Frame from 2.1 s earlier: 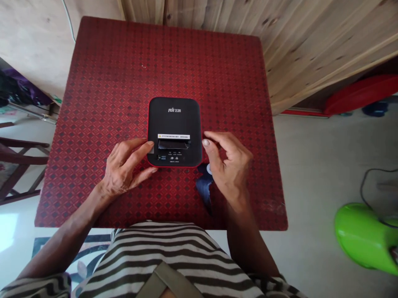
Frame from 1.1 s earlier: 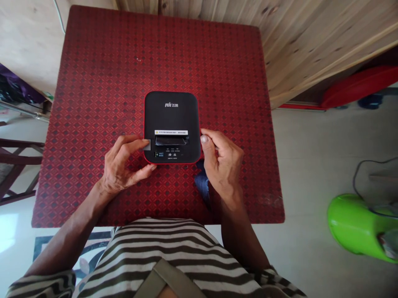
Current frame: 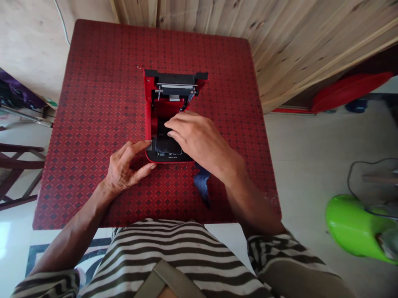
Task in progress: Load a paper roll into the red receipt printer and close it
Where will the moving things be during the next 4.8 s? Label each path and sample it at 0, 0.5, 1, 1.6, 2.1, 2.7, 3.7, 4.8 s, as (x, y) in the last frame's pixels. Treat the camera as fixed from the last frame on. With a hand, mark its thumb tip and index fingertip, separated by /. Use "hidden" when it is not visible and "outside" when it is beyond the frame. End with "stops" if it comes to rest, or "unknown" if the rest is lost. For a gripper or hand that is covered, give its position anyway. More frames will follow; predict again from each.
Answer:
dark paper roll with white core: (166, 127) hidden hidden (167, 128) (177, 121) (213, 115) stops
dark paper roll with white core: (205, 164) (205, 164) (205, 164) (205, 164) (205, 164) (205, 164) (205, 164) (168, 128)
right hand: (170, 131)/(164, 134) (171, 116)/(158, 113) (170, 123)/(161, 122) (171, 128)/(161, 131) (177, 130)/(173, 115) (205, 117)/(213, 112) (217, 176)/(211, 154) (174, 131)/(163, 131)

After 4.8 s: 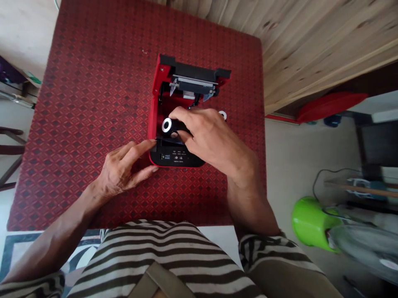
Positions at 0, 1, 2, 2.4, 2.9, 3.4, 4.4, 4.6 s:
red and black receipt printer with hinged lid: (182, 112) (182, 112) (182, 112) (182, 112) (182, 112) (182, 112) (179, 127) (178, 128)
left hand: (156, 167)/(155, 143) (155, 167)/(156, 141) (156, 167)/(155, 142) (165, 131)/(145, 58) (163, 93)/(154, 35) (159, 94)/(164, 40) (162, 159)/(175, 134) (164, 166)/(175, 136)
right hand: (179, 131)/(168, 130) (171, 128)/(171, 133) (172, 141)/(170, 144) (180, 151)/(177, 146) (194, 152)/(189, 154) (193, 150)/(187, 152) (193, 154)/(186, 154) (192, 155)/(190, 156)

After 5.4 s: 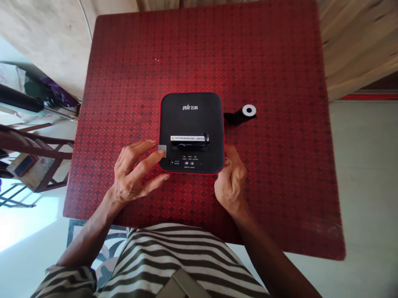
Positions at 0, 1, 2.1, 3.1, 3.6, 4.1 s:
red and black receipt printer with hinged lid: (191, 132) (190, 126) (191, 119) stops
dark paper roll with white core: (186, 132) (186, 132) (184, 128) (235, 172) stops
right hand: (225, 159)/(205, 157) (225, 157)/(205, 144) (186, 131)/(183, 131) (231, 180)/(230, 163) (241, 122)/(254, 99) unknown

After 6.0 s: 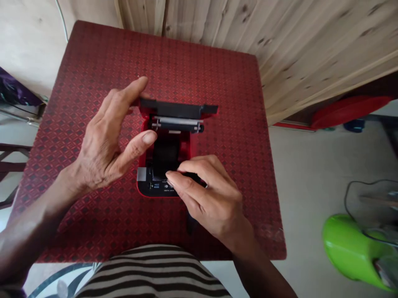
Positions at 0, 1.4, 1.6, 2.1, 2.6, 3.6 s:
red and black receipt printer with hinged lid: (170, 145) (172, 155) (172, 155) (172, 155) (173, 150) (170, 140)
left hand: (150, 132)/(144, 77) (150, 204)/(146, 172) (147, 200)/(145, 177) (149, 191)/(143, 179) (153, 194)/(147, 170) (152, 197)/(145, 170)
right hand: (176, 176)/(167, 177) (237, 174)/(227, 164) (223, 166)/(212, 170) (217, 163)/(209, 169) (215, 163)/(209, 167) (166, 141)/(166, 150)

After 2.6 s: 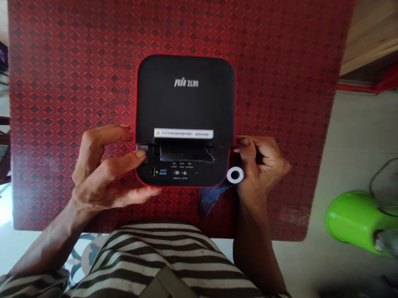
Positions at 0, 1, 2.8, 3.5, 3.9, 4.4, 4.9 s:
red and black receipt printer with hinged lid: (185, 121) (182, 102) stops
dark paper roll with white core: (233, 175) (233, 175) (233, 175) (233, 175) (233, 175) (281, 170) (170, 115)
right hand: (245, 138)/(233, 143) (174, 107)/(174, 121) unknown

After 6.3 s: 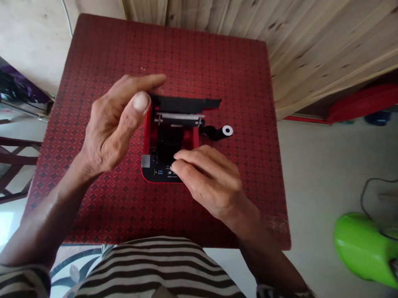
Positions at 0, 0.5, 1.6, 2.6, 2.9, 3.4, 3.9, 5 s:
dark paper roll with white core: (170, 138) (170, 138) (170, 138) (170, 138) (170, 138) (166, 133) (226, 189) (204, 191)
left hand: (148, 97)/(169, 80) (170, 191)/(166, 157) (156, 181)/(151, 163) (154, 179)/(147, 158) stops
right hand: (181, 164)/(172, 172) (182, 169)/(174, 172) (202, 184)/(186, 158) (210, 179)/(197, 153) (169, 134)/(163, 138) (162, 133)/(159, 136) (216, 194)/(220, 179) unknown

